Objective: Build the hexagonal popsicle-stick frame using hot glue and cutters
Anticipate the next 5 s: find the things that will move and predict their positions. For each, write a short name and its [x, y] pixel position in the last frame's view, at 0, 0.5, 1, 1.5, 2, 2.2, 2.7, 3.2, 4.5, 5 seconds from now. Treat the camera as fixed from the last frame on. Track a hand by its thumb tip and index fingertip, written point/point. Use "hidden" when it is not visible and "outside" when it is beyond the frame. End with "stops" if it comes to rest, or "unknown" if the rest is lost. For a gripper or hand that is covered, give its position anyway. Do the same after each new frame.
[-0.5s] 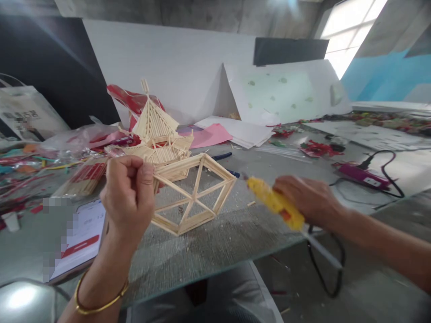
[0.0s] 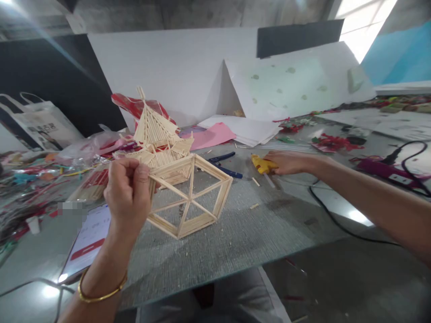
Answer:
hexagonal wooden stick frame: [189, 200] [189, 198] [186, 197] [184, 194] [185, 195] [184, 195] [184, 195] [185, 195] [187, 194] [181, 194]
right hand: [267, 168]/[266, 167] [207, 178]/[217, 180] [207, 176]/[214, 180] [205, 175]/[213, 178] [205, 175]/[213, 177] [204, 175]/[210, 177] [206, 174]/[213, 176] [202, 173]/[209, 176] [199, 219]/[196, 221] [202, 225]/[192, 220]

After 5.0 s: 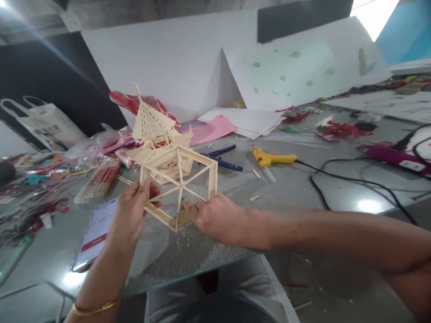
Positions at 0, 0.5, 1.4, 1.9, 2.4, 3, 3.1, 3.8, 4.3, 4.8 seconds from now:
hexagonal wooden stick frame: [180, 188] [183, 208] stops
right hand: [201, 216]/[191, 211] [199, 217]/[197, 219] [192, 216]/[192, 219] [189, 216]/[190, 219] [189, 217]/[189, 219] [197, 208]/[189, 211] [196, 207]/[186, 208] [203, 209]/[194, 219] [200, 210]/[192, 217] [201, 214]/[203, 219]

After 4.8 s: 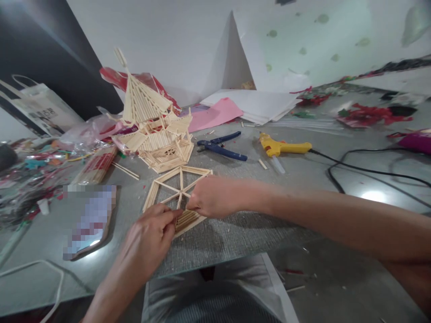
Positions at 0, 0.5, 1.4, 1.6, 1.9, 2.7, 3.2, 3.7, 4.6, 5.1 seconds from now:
hexagonal wooden stick frame: [181, 196] [181, 196] [181, 196] [181, 196] [181, 196] [178, 196] [161, 168] [170, 176] [181, 181] [179, 185]
left hand: [171, 219]/[185, 213] [172, 220]/[187, 209] [178, 218]/[187, 216] [176, 217]/[186, 216] [157, 228]/[167, 212] [165, 223]/[176, 211] [115, 156]/[119, 145] [133, 174]/[132, 171] [150, 182]/[149, 177] [152, 173]/[157, 174]
right hand: [197, 208]/[200, 213] [188, 179]/[194, 181] [196, 204]/[195, 202] [196, 204]/[194, 202] [191, 190]/[191, 198] [183, 222]/[188, 214] [173, 154]/[174, 164] [144, 165]/[148, 171] [155, 171]/[154, 172] [159, 176]/[150, 178]

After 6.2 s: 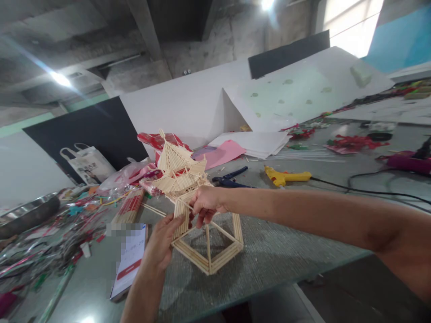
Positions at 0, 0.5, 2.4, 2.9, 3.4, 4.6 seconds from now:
hexagonal wooden stick frame: [206, 223] [200, 219] [212, 241] stops
left hand: [188, 215]/[189, 218] [178, 215]/[179, 218] unknown
right hand: [194, 216]/[188, 218] [207, 181]/[216, 184] [236, 180]/[248, 187] [225, 245]/[227, 253] [232, 260]/[233, 262] [225, 249]/[222, 258]

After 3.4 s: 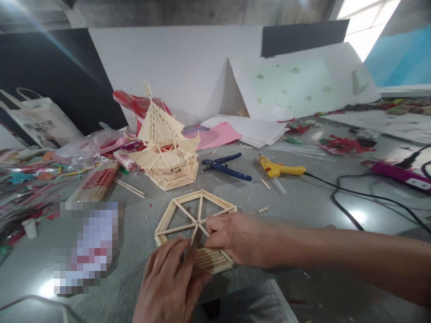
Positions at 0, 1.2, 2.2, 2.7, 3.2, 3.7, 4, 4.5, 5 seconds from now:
left hand: [197, 273]/[196, 251] [200, 275]/[197, 252] [191, 277]/[185, 247] [147, 276]/[146, 255] [145, 288]/[148, 264] [150, 276]/[150, 253] [147, 274]/[146, 252] [152, 264]/[151, 247] [163, 264]/[163, 245]
right hand: [220, 253]/[220, 255] [214, 242]/[210, 251] [217, 231]/[215, 241] [219, 244]/[229, 255] unknown

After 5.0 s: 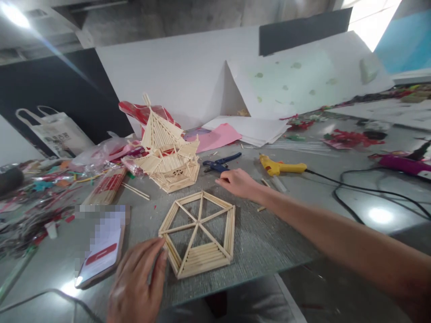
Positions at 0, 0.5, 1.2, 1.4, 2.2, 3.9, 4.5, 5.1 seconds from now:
left hand: [164, 259]/[164, 242] [181, 251]/[181, 240] [189, 243]/[196, 238] [191, 243]/[196, 239] [194, 241]/[197, 242] unknown
right hand: [217, 181]/[226, 188] [214, 188]/[220, 192] [214, 197]/[217, 198] [216, 196]/[217, 199] [214, 196]/[215, 197] [218, 163]/[205, 186] [214, 182]/[212, 192] [214, 186]/[213, 193]

